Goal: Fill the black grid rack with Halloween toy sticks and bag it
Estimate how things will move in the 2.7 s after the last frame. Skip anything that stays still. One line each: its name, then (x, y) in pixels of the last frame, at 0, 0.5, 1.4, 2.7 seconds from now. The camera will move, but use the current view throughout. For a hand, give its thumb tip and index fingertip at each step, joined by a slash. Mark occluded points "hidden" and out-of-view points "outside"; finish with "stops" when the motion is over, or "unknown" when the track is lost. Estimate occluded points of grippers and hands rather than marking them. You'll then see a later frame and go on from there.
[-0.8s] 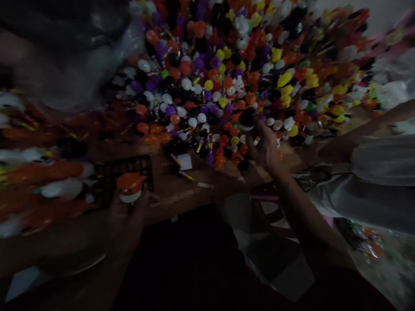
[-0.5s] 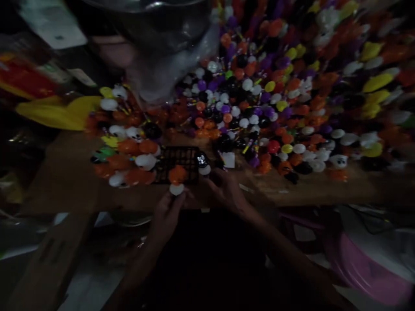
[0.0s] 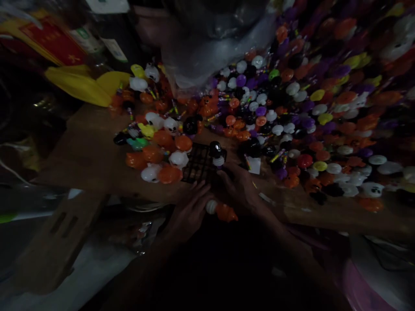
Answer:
orange pumpkin toy stick: (222, 211) (229, 216) (203, 208) (222, 156)
black toy stick with white collar: (217, 154) (217, 159) (224, 192) (256, 178)
left hand: (202, 203)/(215, 196) (208, 207)/(221, 202) (201, 209)/(201, 207) (238, 175)/(233, 165)
right hand: (220, 172)/(218, 175) (218, 174)/(222, 172) (228, 185)/(220, 181) (255, 201)/(244, 202)

